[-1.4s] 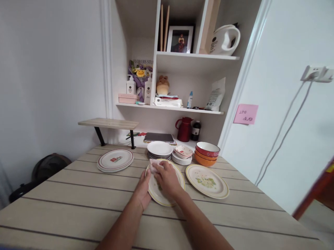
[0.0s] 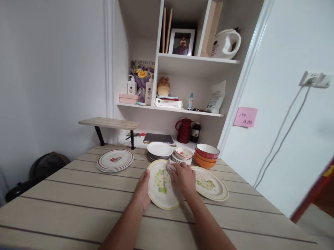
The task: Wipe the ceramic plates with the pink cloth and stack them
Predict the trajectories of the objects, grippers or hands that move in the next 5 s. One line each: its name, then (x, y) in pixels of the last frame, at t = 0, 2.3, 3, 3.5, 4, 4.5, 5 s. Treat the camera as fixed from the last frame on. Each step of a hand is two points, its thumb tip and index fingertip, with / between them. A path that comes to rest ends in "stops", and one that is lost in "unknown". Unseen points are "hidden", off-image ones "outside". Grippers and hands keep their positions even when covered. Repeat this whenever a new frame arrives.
pink cloth: (172, 168) (161, 162) (171, 176) (148, 184) (168, 180) (162, 165) (161, 202)
right hand: (172, 170)/(172, 165) (162, 170)/(160, 162) (177, 178)/(172, 176) (156, 186)/(148, 182) (171, 181)/(168, 178) (165, 169)/(161, 165) (163, 201)/(156, 196)

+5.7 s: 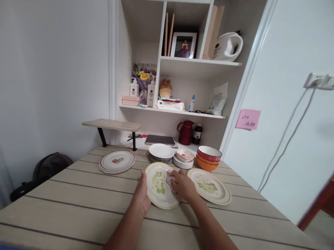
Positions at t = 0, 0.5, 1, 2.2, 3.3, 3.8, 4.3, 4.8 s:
yellow-rimmed floral plate: (163, 185) (169, 192) hidden (167, 191) (163, 185) stops
pink cloth: (171, 181) (160, 167) (169, 201) (163, 169) (176, 190) (154, 174) (171, 167) (160, 200)
right hand: (174, 181)/(171, 177) (163, 173)/(158, 168) (171, 200)/(165, 195) (166, 174)/(162, 168) (180, 195)/(173, 189) (158, 178)/(153, 172) (174, 175)/(168, 171) (163, 200)/(156, 193)

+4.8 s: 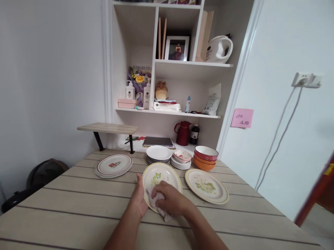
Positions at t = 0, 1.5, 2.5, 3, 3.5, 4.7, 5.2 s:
pink cloth: (158, 203) (169, 182) (168, 178) (149, 193) (169, 184) (164, 192) (165, 169)
right hand: (161, 203)/(154, 197) (172, 185)/(169, 179) (173, 182)/(167, 173) (154, 201)/(143, 188) (177, 193)/(166, 185) (167, 195)/(166, 190) (164, 179)/(162, 171)

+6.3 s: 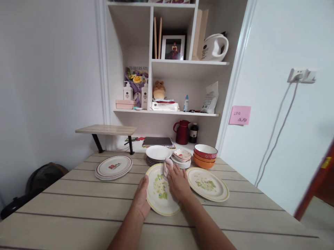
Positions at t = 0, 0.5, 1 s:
pink cloth: (168, 167) (172, 176) (150, 179)
right hand: (169, 177)/(165, 166) (174, 179)/(170, 173) (157, 189)/(149, 178)

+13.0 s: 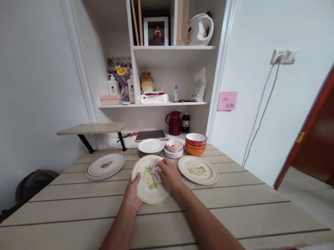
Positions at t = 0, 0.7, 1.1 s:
yellow-rimmed floral plate: hidden (152, 176) (143, 172)
pink cloth: (157, 171) (172, 161) (167, 173)
right hand: (161, 173)/(156, 169) (170, 157)/(165, 157) (162, 162)/(157, 164)

